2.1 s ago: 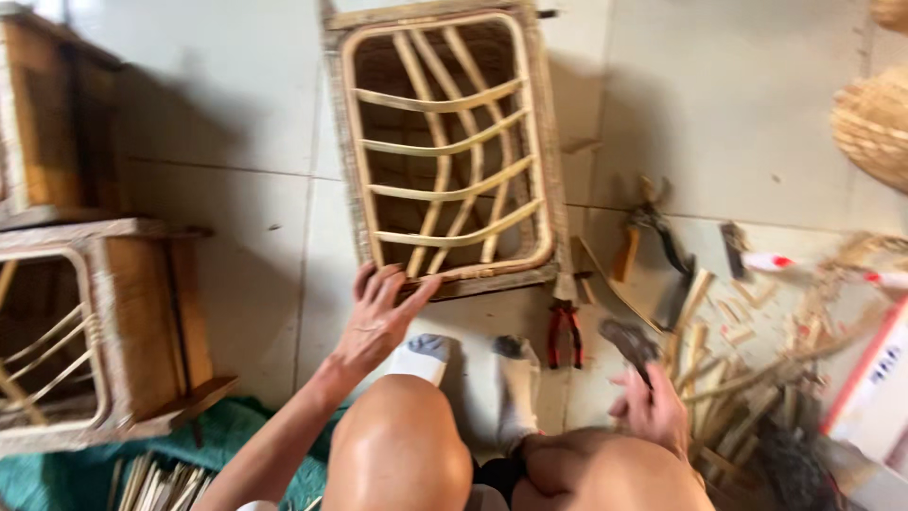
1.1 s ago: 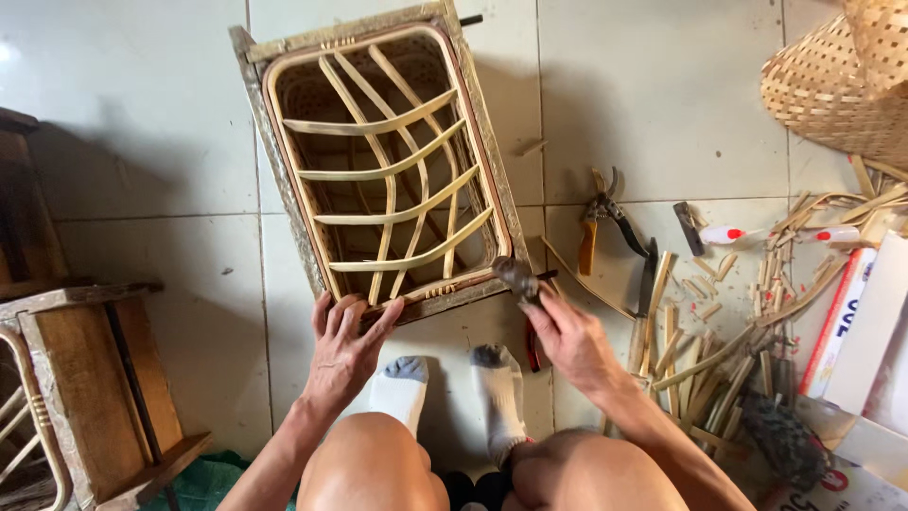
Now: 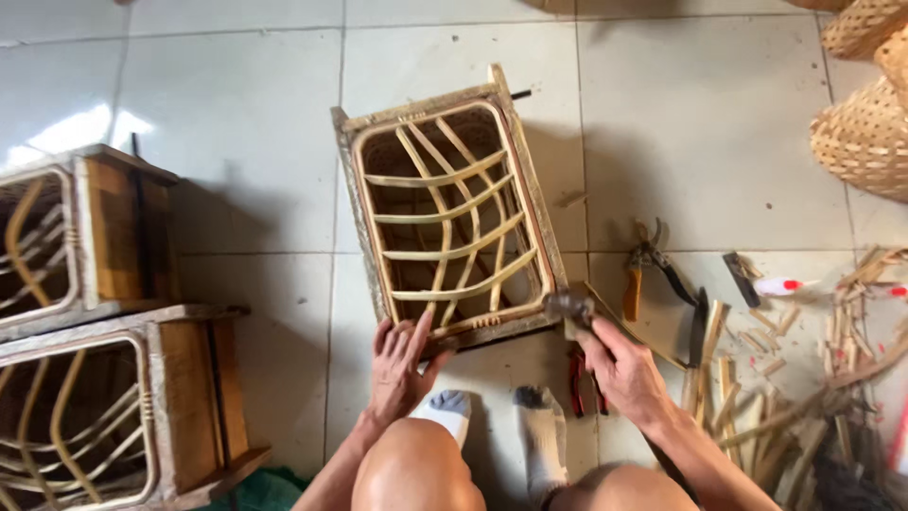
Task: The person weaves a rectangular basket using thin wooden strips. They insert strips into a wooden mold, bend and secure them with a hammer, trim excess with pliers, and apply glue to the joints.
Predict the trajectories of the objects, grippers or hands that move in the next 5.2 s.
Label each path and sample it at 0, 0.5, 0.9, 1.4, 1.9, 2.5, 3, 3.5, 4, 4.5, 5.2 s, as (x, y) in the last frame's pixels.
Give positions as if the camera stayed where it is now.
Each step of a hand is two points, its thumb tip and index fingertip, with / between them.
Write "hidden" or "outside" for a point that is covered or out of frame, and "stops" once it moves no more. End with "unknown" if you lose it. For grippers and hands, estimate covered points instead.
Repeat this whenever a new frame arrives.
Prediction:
wooden mold with woven basket: (447, 220) (444, 207) (460, 202) (429, 201) (425, 210) (422, 206) (418, 224) (451, 249) (465, 257) stops
dark hammer: (579, 315) (529, 335) (473, 334) (636, 382) (644, 404) (631, 385) stops
white glue bottle with red nozzle: (776, 287) (776, 287) (776, 287) (776, 287) (776, 287) (812, 256) (808, 114) (451, 134) (396, 131) (388, 131) (421, 130)
left hand: (443, 346)/(426, 304) (442, 348)/(415, 309) (378, 325)/(364, 306) (375, 320)/(357, 302) (385, 321)/(358, 307) (386, 318)/(358, 303) (384, 314)/(352, 291) (404, 335)/(363, 294) (373, 186)/(328, 170) (367, 190)/(332, 172) (367, 196)/(332, 176)
right hand: (587, 330)/(581, 318) (540, 358)/(540, 328) (491, 358)/(475, 328) (623, 400)/(639, 376) (635, 397)/(641, 396) (805, 251)/(806, 258) (782, 152)/(752, 127) (466, 160)/(470, 142) (422, 157)/(422, 137) (420, 155)/(415, 134) (452, 154)/(447, 135)

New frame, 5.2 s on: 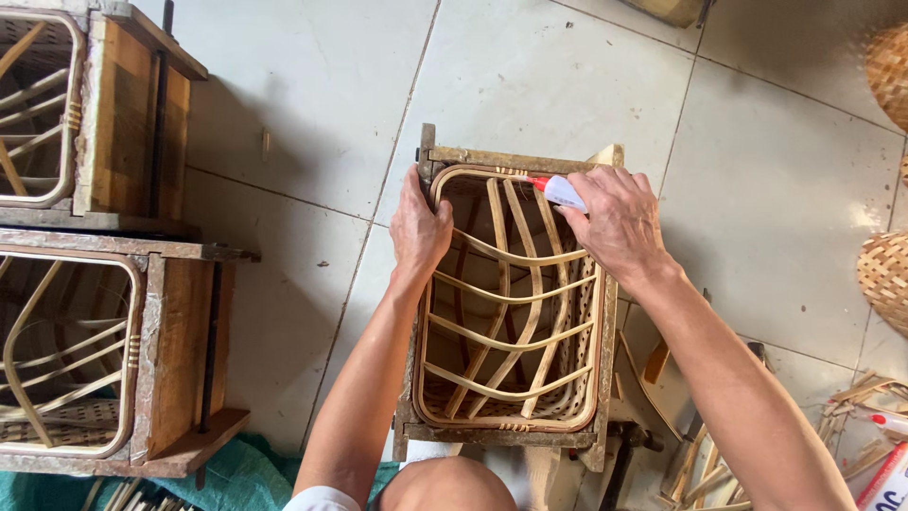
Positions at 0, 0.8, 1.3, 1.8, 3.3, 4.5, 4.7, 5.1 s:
wooden mold with woven basket: (511, 298) (506, 299) (497, 300) (495, 300) (495, 295) (490, 286) stops
white glue bottle with red nozzle: (560, 192) (600, 196) (638, 198) (667, 235) (632, 346) (627, 415) (626, 416) (630, 459)
right hand: (563, 208)/(568, 186) (590, 212)/(596, 191) (621, 213)/(628, 193) (635, 253)/(639, 240) (626, 341)/(608, 351) (616, 412)/(599, 418) (615, 412)/(599, 420) (618, 456)/(597, 459)

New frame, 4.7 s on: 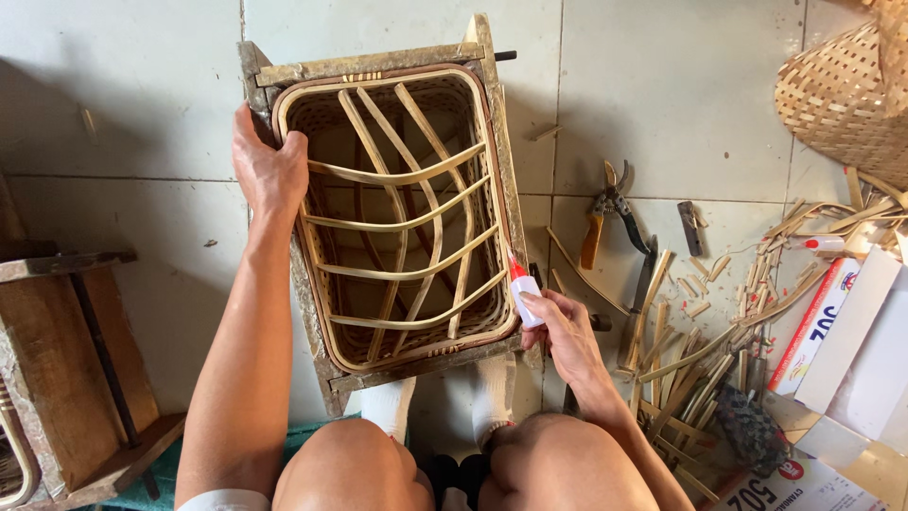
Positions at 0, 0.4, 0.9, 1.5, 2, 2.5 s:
wooden mold with woven basket: (394, 217) (392, 213) (387, 205) (385, 196) (385, 205) (380, 207)
white glue bottle with red nozzle: (526, 295) (537, 335) (531, 341) (545, 349) (528, 347) (522, 351)
left hand: (292, 140)/(241, 101) (291, 137)/(241, 98) (286, 130)/(246, 92) (320, 311)/(283, 268) (354, 366)/(305, 318) (359, 374)/(300, 323)
right hand: (532, 297)/(523, 310) (543, 337)/(529, 347) (537, 343)/(527, 359) (547, 375)/(555, 338) (538, 368)/(535, 332) (531, 370)/(526, 335)

